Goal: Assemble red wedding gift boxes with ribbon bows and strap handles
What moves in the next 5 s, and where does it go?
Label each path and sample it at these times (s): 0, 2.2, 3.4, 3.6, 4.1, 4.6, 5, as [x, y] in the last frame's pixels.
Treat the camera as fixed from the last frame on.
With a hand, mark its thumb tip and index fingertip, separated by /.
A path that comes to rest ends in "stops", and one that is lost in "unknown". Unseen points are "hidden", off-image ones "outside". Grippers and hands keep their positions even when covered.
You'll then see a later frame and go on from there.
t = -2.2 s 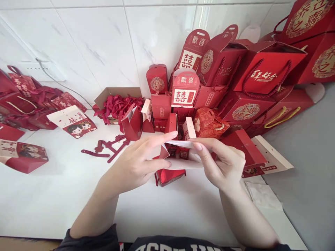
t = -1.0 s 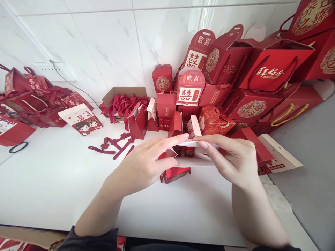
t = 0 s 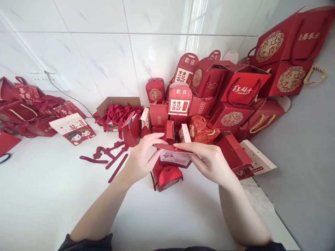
red gift box with pink picture panel: [174, 155] [167, 160] [200, 157] [189, 160] [188, 155] stops
dark red strap handle with bow: [94, 160] [93, 160] [105, 163] [116, 157] [168, 148] [175, 147] [176, 159]
left hand: [160, 151]/[162, 136] [88, 156]/[81, 155] [117, 158]/[114, 155] [128, 150]/[131, 145] [171, 145]/[175, 137] [168, 148]/[179, 142] [176, 157]/[173, 162]
right hand: [188, 155]/[176, 148] [177, 152]/[177, 151] [205, 146]/[206, 147] [195, 149]/[194, 151] [180, 151]/[177, 149] [179, 149]/[177, 149] [181, 159]/[178, 159]

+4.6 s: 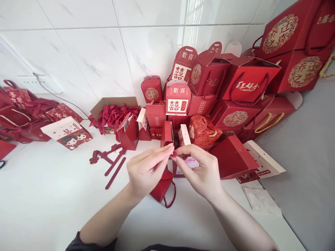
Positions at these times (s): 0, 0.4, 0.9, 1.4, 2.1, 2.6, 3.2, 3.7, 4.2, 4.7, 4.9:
red gift box with pink picture panel: [186, 166] [186, 166] [186, 166] [186, 166] [186, 166] [186, 166] [193, 162] [193, 165] [195, 168] [194, 165] [196, 160]
dark red strap handle with bow: [173, 155] [174, 168] [179, 176] [189, 165] [198, 154] [191, 165] [224, 159] [211, 172] [223, 161] [214, 167] [204, 168]
small red gift pouch with rope handle: [162, 186] [162, 186] [162, 186] [162, 186] [162, 186] [162, 186] [162, 186] [162, 186] [162, 186] [162, 186] [162, 177]
left hand: [165, 156]/[177, 150] [174, 168]/[171, 172] [177, 180]/[176, 180] [172, 169]/[176, 176] [190, 171]/[192, 162] [190, 171]/[188, 170] [188, 160]/[192, 147] [188, 158]/[191, 160] [192, 165]/[195, 164] [187, 161]/[191, 162] [188, 163]/[193, 161]
right hand: [177, 157]/[175, 158] [180, 169]/[176, 169] [189, 177]/[181, 170] [186, 170]/[183, 175] [199, 169]/[198, 169] [197, 174]/[195, 170] [202, 163]/[199, 159] [205, 166]/[201, 163] [205, 163]/[204, 161] [205, 171]/[201, 168] [201, 170]/[196, 169]

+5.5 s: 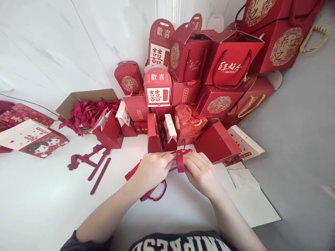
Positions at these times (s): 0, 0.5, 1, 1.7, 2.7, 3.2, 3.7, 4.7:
red gift box with pink picture panel: [175, 162] [176, 162] [178, 174] [172, 173] [172, 175] [174, 188] [177, 166] [164, 162]
dark red strap handle with bow: [180, 161] [182, 153] [175, 161] [161, 158] [162, 158] [163, 173] [168, 147] [161, 144]
small red gift pouch with rope handle: [142, 183] [133, 194] stops
left hand: [170, 160]/[173, 163] [176, 165]/[180, 163] [175, 174]/[172, 173] [165, 170]/[160, 166] [165, 171]/[160, 166] [165, 182]/[163, 179] [165, 154]/[165, 153] [158, 150]/[162, 153]
right hand: [184, 161]/[178, 162] [182, 162]/[182, 164] [184, 157]/[174, 150] [168, 157]/[164, 160] [171, 160]/[169, 165] [170, 177]/[169, 176] [176, 149]/[175, 153] [162, 147]/[164, 147]

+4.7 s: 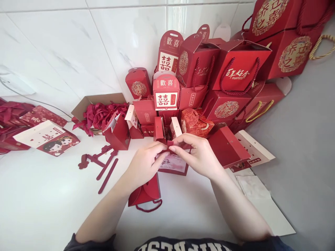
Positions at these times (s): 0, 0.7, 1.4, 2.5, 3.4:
red gift box with pink picture panel: [173, 162] [172, 163] [171, 163] [173, 169] [169, 172]
dark red strap handle with bow: [170, 145] [167, 144] [167, 144] [167, 148] [165, 158]
left hand: [166, 152]/[170, 155] [165, 150]/[168, 154] [164, 149]/[168, 152] [166, 154]/[167, 161] [166, 162]/[157, 167]
right hand: [171, 148]/[173, 148] [173, 153]/[169, 146] [174, 152]/[169, 147] [175, 153]/[170, 149] [171, 159]/[174, 164]

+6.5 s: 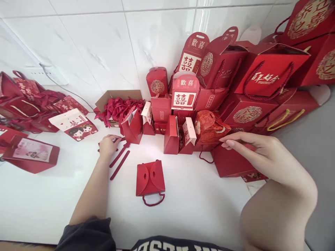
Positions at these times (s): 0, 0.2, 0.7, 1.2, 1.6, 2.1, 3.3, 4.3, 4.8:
dark red strap handle with bow: [118, 140] [120, 139] [118, 138] [96, 126] [172, 139] [199, 146] [180, 141] [190, 140] [173, 134]
left hand: [121, 138]/[121, 138] [119, 136]/[118, 136] [121, 138]/[120, 137] [99, 125]/[94, 125] [158, 135]/[153, 129] [182, 157]/[183, 145] [176, 146]/[178, 144] [176, 147]/[178, 147] [172, 140]/[175, 140]
right hand: [230, 143]/[225, 143] [273, 136]/[265, 135] [292, 135]/[281, 135] [277, 136]/[269, 135] [181, 158]/[173, 141] [194, 139]/[191, 138] [184, 147]/[183, 148] [182, 147]/[182, 152] [184, 143]/[182, 140]

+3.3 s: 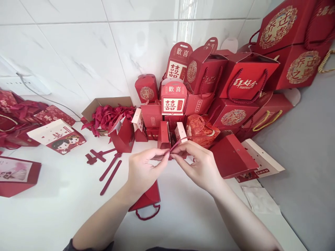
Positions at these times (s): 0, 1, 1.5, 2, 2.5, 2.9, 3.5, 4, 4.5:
dark red strap handle with bow: [172, 149] [182, 147] [164, 142] [170, 167] [177, 151] [166, 145] [161, 158] [153, 158] [157, 186]
left hand: [168, 155]/[170, 152] [168, 155]/[170, 156] [163, 149]/[166, 148] [172, 160]/[176, 154] [166, 153]/[167, 151] [168, 156]/[170, 146] [171, 178]/[169, 171] [169, 179]/[169, 177] [162, 162]/[169, 162]
right hand: [176, 155]/[174, 156] [174, 155]/[174, 160] [175, 152]/[173, 149] [176, 153]/[176, 157] [175, 155]/[171, 150] [177, 155]/[173, 155] [174, 173]/[172, 174] [175, 173]/[171, 174] [174, 164]/[171, 162]

